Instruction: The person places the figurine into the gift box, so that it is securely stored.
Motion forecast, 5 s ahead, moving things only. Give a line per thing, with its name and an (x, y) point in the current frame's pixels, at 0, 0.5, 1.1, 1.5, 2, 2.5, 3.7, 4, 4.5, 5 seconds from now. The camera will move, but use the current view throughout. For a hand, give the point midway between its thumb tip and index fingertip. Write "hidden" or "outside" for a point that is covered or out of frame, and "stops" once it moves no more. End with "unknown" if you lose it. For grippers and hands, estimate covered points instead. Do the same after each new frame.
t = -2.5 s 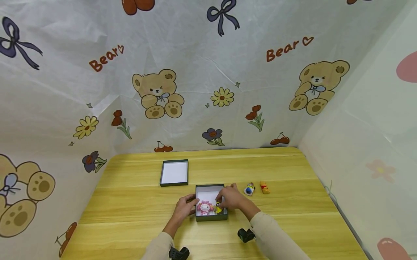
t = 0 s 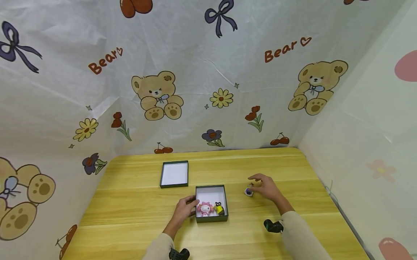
Winnie the Pooh figurine: (264, 188) (264, 188) (264, 188) (264, 188) (264, 188) (264, 188) (262, 188) (261, 187) (256, 186) (250, 187)
right hand: (252, 185) (262, 184) (265, 189) (266, 190) (266, 189) (267, 189) (265, 188) (263, 188) (259, 187) (252, 188)

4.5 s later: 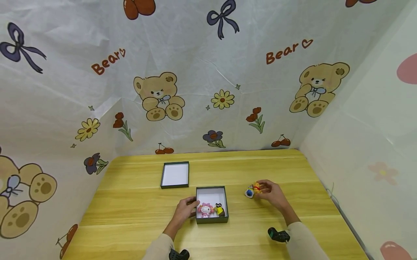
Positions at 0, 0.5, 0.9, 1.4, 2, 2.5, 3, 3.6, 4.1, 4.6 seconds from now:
Winnie the Pooh figurine: (257, 188) (251, 189) (246, 188) (238, 187) (232, 188) (227, 190) (223, 192) (220, 194) (217, 195) (215, 196)
right hand: (259, 189) (253, 190) (247, 189) (239, 188) (233, 189) (228, 192) (224, 194) (220, 196) (218, 198) (216, 198)

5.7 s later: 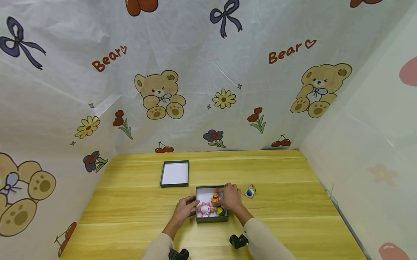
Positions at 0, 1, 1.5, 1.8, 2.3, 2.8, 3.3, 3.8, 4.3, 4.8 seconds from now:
right hand: (216, 199) (216, 199) (216, 199) (216, 198) (222, 193) (239, 188) (251, 188) stops

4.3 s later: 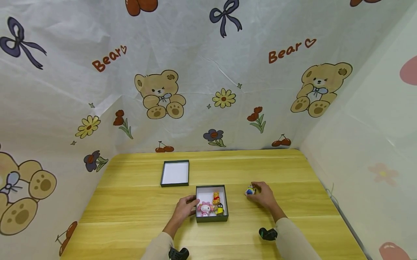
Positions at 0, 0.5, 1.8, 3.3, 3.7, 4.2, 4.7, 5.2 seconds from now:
blue, white and yellow figurine: (250, 190) (251, 190) (233, 188) (214, 194) (210, 196) (208, 195) stops
right hand: (253, 190) (253, 190) (234, 188) (215, 194) (212, 195) (209, 196) stops

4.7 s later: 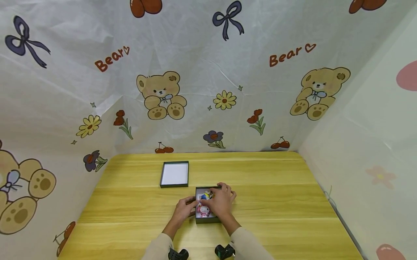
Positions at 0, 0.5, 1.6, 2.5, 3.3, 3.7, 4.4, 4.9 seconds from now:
right hand: (208, 196) (207, 197) (208, 195) (207, 194) (208, 193) (207, 191) (201, 181) (193, 175)

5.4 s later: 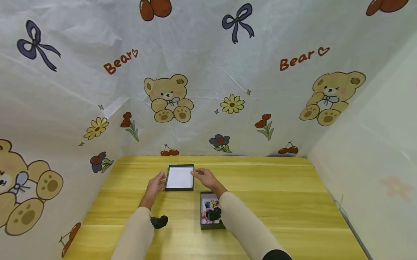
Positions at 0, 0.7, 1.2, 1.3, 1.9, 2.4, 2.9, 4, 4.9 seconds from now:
green box lid with white interior: (180, 178) (180, 177) (181, 178) (181, 177) (188, 174) (196, 170) (203, 171) (210, 173) (215, 176)
left hand: (165, 173) (165, 173) (167, 174) (167, 173) (175, 169) (184, 167) (188, 168) (195, 171) (199, 173)
right hand: (195, 172) (194, 169) (195, 169) (195, 169) (203, 165) (214, 164) (223, 166) (230, 170) (235, 173)

